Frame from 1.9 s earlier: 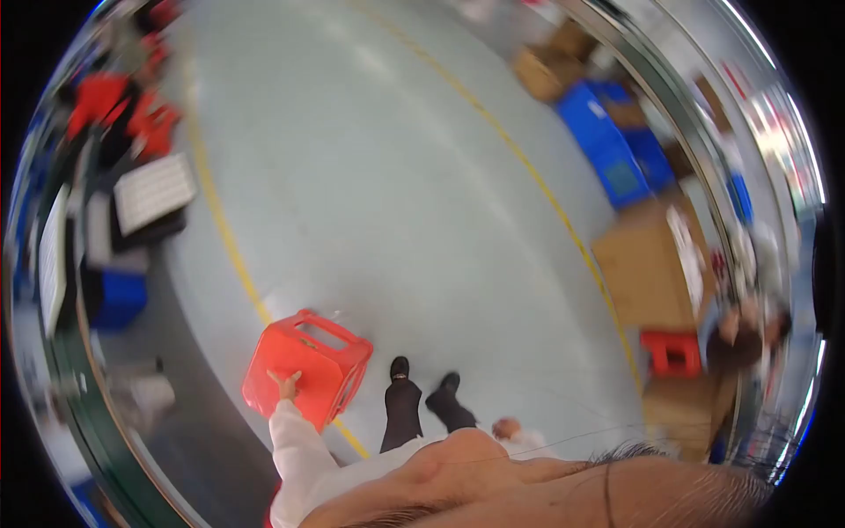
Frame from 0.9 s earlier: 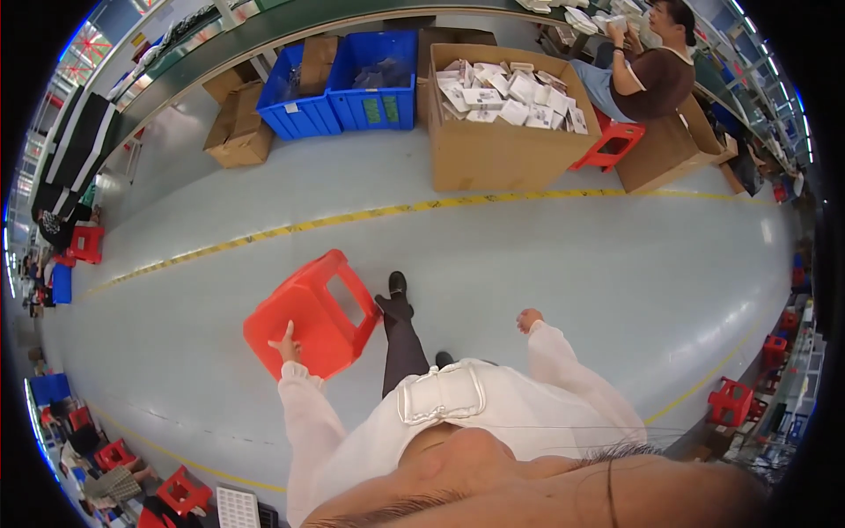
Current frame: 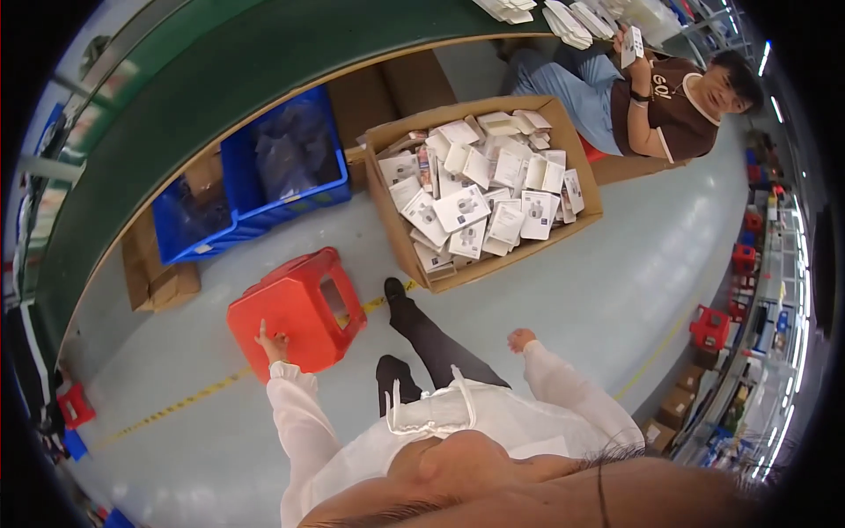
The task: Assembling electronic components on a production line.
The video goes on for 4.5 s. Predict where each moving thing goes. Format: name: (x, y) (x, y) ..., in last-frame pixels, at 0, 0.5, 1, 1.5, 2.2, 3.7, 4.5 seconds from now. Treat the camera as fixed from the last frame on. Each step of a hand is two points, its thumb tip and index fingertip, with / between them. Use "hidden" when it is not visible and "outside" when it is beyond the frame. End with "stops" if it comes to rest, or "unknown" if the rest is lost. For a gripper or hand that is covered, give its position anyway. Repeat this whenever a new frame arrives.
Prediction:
red plastic stool: (293, 317) (283, 305) hidden hidden (293, 249) stops
stack of flat white cartons: (504, 9) (504, 9) (504, 9) (504, 9) outside (255, 76) hidden
left hand: (261, 321)/(252, 335) (259, 303)/(248, 329) (326, 85)/(330, 57) (411, 29)/(412, 9) (411, 37)/(408, 11) (221, 50)/(231, 48) (190, 128)/(191, 114)
right hand: (507, 333)/(505, 339) (532, 290)/(527, 292) (460, 147)/(454, 157) (531, 46)/(530, 49) outside/(518, 18) (250, 17)/(282, 27) (319, 31)/(324, 26)

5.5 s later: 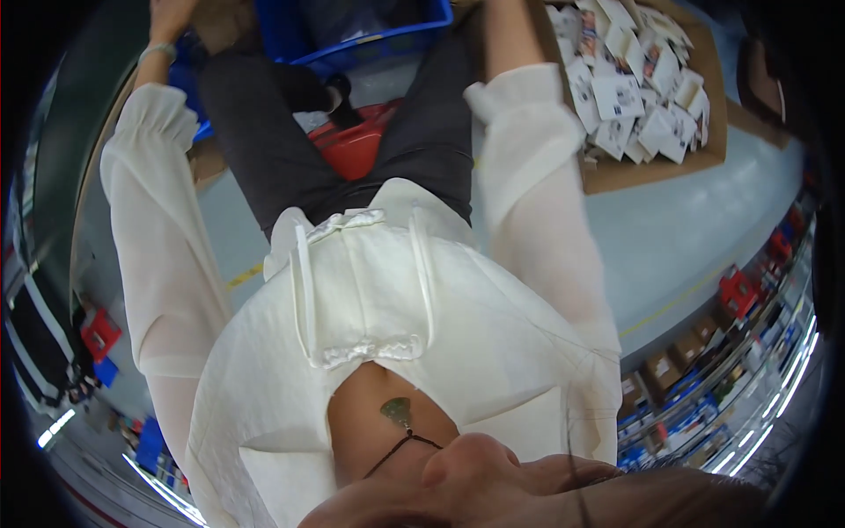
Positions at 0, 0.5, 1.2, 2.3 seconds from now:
red plastic stool: (357, 139) (357, 139) (357, 139) (376, 138)
left hand: outside outside outside (210, 7)/outside
right hand: outside (406, 52)/(401, 51) (427, 56)/(422, 52) (380, 112)/(383, 111)

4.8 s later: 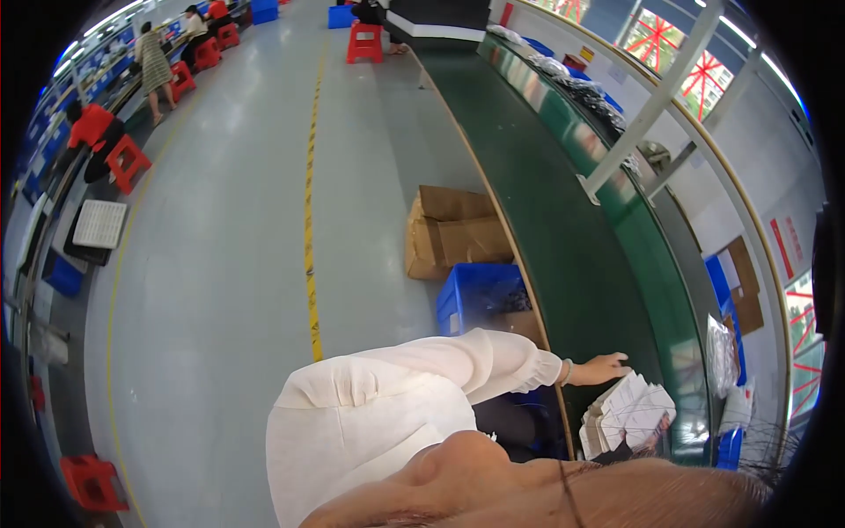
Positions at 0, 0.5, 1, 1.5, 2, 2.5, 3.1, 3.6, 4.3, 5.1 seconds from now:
stack of flat white cartons: (627, 416) (617, 417) (601, 420) (624, 419) (637, 379) (652, 378) (636, 386) (622, 404) stops
left hand: (629, 370)/(625, 359) (615, 385)/(621, 377) (615, 392)/(627, 383) (615, 418)/(627, 400) (609, 407)/(628, 382) (622, 402)/(642, 377) (632, 389)/(647, 399) (602, 462)/(616, 457) (591, 480)/(606, 465) (561, 484)/(571, 468)
right hand: (650, 437)/(645, 440) (637, 432)/(639, 432) (634, 432)/(635, 436) (640, 433)/(641, 434) (644, 412)/(645, 417) (651, 408)/(659, 405) (633, 417)/(632, 404) (610, 475)/(609, 472) (598, 500)/(612, 493) (566, 497)/(565, 487)

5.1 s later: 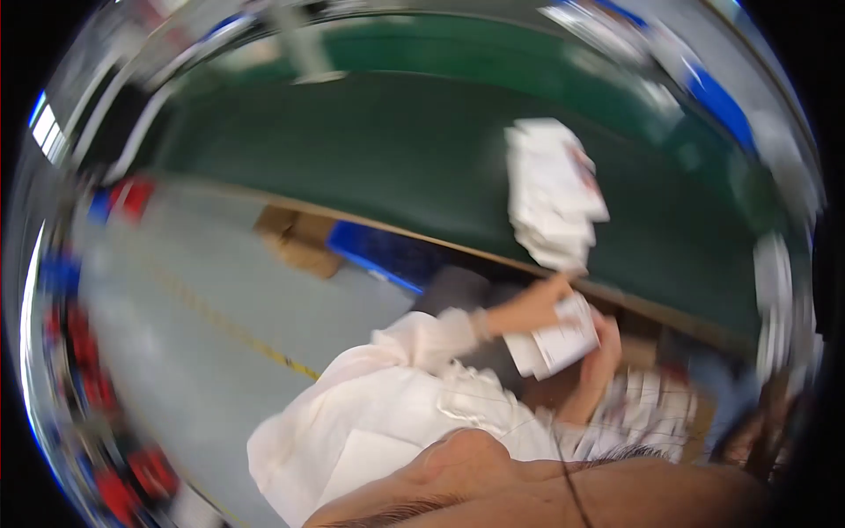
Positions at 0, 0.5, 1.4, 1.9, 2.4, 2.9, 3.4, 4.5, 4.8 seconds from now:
small white printed carton: (552, 337) (552, 365) (547, 370) (616, 426) (638, 427) (622, 397) (601, 389) (610, 468) (610, 468)
small white printed carton: hidden (568, 182) (568, 182) (568, 182) (568, 182) (568, 182) (568, 182) (514, 143) (576, 202)
left hand: (578, 324)/(574, 295) (567, 359)/(589, 314) (564, 360)/(574, 344) (566, 352)/(583, 339) (525, 195)/(521, 172) (593, 415)/(643, 372) (585, 402)/(632, 366) (492, 152)/(491, 137) (547, 206)/(544, 177)
right hand: (600, 323)/(590, 313) (587, 354)/(584, 345) (572, 370)/(578, 362) (638, 442)/(643, 440) (652, 435)/(659, 441) (631, 386)/(620, 380) (627, 399)/(622, 392) (604, 384)/(606, 385) (613, 343)/(622, 332)

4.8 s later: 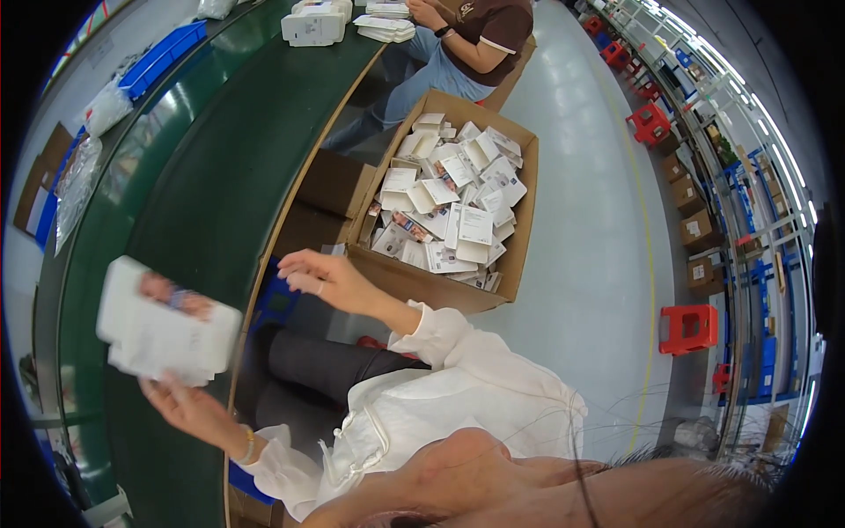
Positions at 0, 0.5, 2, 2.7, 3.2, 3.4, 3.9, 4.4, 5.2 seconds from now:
small white printed carton: (168, 323) (260, 327) (264, 469) (260, 487) (277, 466) (285, 459) (308, 447) (318, 434) (338, 384)
left hand: (166, 369)/(149, 360) (226, 341)/(250, 286) (277, 462)/(242, 423) (258, 475)/(231, 511) (256, 476)/(250, 481) (262, 465)/(252, 468) (280, 436)/(233, 453) (301, 422)/(249, 422) (319, 364)/(305, 359)
right hand: (296, 281)/(288, 265) (296, 325)/(291, 325) (253, 442)/(238, 446) (220, 441)/(211, 439) (227, 420)/(226, 424) (236, 408)/(227, 410) (259, 405)/(255, 407) (276, 395)/(271, 398) (341, 353)/(328, 341)

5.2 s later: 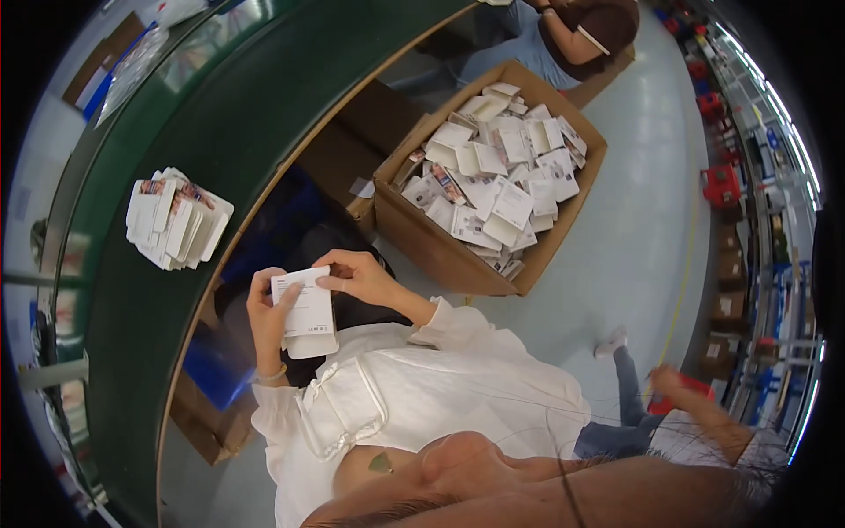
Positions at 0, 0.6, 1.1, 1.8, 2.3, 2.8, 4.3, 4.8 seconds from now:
small white printed carton: (305, 312) (341, 274) (466, 189) hidden hidden hidden hidden hidden
small white printed carton: (150, 214) (150, 214) (150, 214) (237, 62) (275, 22) (296, 40) (477, 232) (492, 261)
left hand: (297, 286)/(285, 275) (331, 250)/(318, 228) (148, 261)/(152, 251) (226, 93)/(212, 98) (220, 44)/(208, 42) (276, 26)/(316, 22) (461, 213)/(423, 209) (472, 254)/(446, 270)
right hand: (322, 282)/(315, 265) (378, 229)/(372, 219) (338, 129)/(332, 124) (276, 55)/(278, 54) (320, 29)/(318, 32) (341, 72)/(340, 77) (472, 178)/(454, 175) (462, 219)/(447, 222)

